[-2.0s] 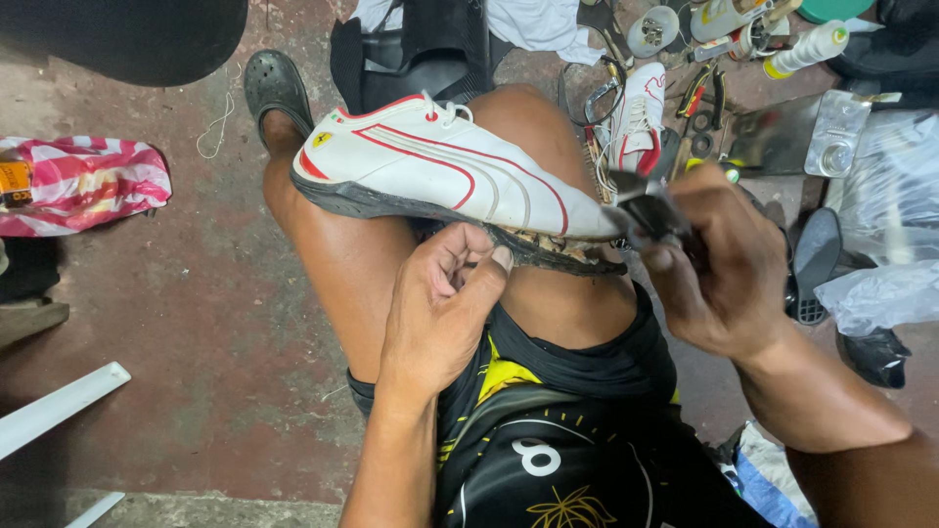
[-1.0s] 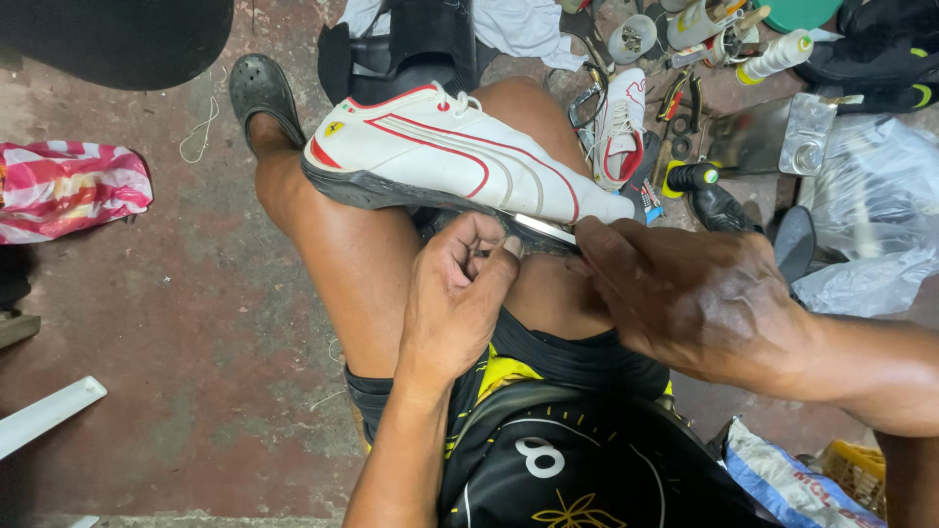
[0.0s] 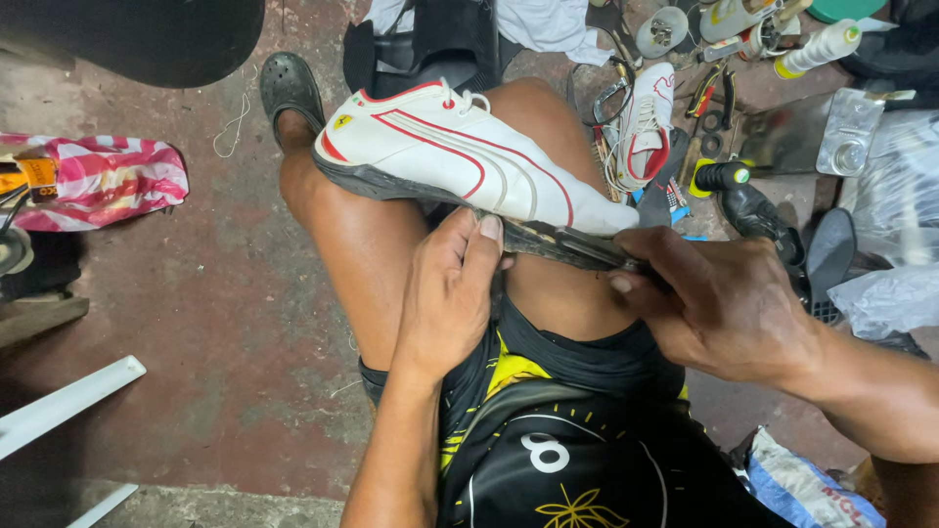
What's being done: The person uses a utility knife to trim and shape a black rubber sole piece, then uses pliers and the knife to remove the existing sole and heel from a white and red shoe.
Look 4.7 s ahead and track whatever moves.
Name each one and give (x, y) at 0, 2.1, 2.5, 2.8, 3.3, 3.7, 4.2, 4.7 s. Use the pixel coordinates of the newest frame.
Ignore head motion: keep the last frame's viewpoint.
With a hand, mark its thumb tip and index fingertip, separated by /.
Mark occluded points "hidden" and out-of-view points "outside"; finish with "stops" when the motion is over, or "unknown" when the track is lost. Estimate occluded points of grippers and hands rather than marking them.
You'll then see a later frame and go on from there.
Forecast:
white and red sneaker with black sole: (467, 161) (488, 136) (472, 170) (474, 173) (465, 166) (462, 163) (482, 177) (461, 186)
metal utility knife: (594, 249) hidden (576, 234) (578, 235) (553, 225) (570, 225) (599, 229) (573, 152)
left hand: (493, 222)/(508, 240) (609, 220)/(599, 213) (507, 236)/(515, 233) (506, 229)/(520, 236) (514, 230)/(520, 235) (511, 227)/(517, 234) (529, 238)/(484, 220) (587, 181)/(586, 185)
right hand: (622, 285)/(629, 245) (440, 237)/(441, 200) (600, 272)/(622, 238) (599, 269)/(620, 239) (572, 264)/(615, 245) (592, 265)/(628, 236) (617, 263)/(621, 272) (500, 221)/(499, 217)

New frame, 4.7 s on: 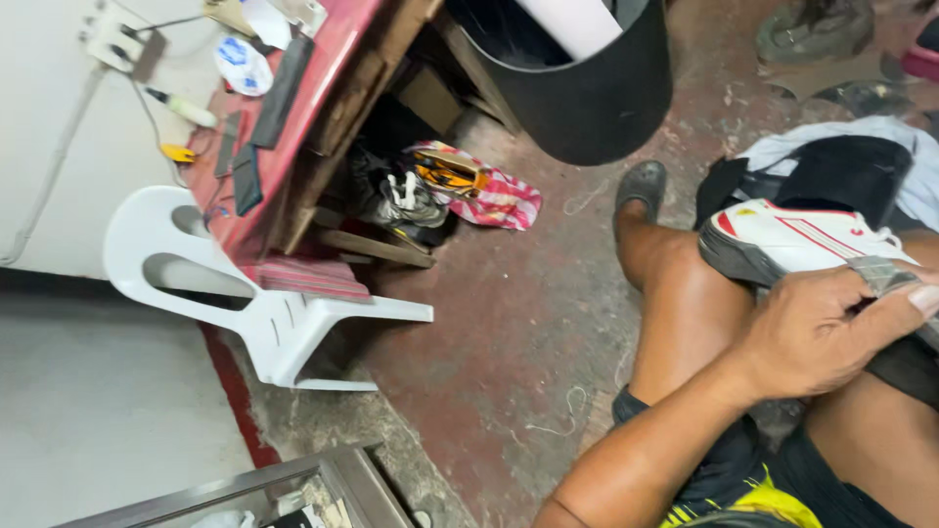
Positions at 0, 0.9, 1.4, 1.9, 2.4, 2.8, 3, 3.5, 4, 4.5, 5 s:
white and red sneaker with black sole: (807, 243) (807, 243) (807, 243) (807, 243) (807, 243) (807, 243) (807, 243) (807, 243) (807, 243) (762, 257) (701, 272)
metal utility knife: (895, 279) (905, 239) (832, 299) (826, 295) (825, 281) (817, 273) (822, 279) (816, 275) (819, 262) (828, 237) (763, 273)
left hand: (918, 288)/(907, 300) (925, 252)/(899, 277) (826, 261)/(835, 290) (835, 270)/(846, 292) (787, 260)/(781, 255) (824, 293)/(807, 280) (827, 295)/(825, 271) (826, 292)/(808, 272) (768, 279)/(740, 295) (759, 313)/(731, 321) (702, 355)/(669, 349)
right hand: (763, 315)/(760, 314) (756, 300)/(772, 257) (856, 338)/(873, 314) (832, 324)/(869, 327) (835, 331)/(874, 316) (822, 331)/(863, 315) (813, 338)/(865, 312) (813, 330)/(867, 308) (820, 312)/(866, 298) (835, 283)/(871, 277) (775, 318)/(800, 306)

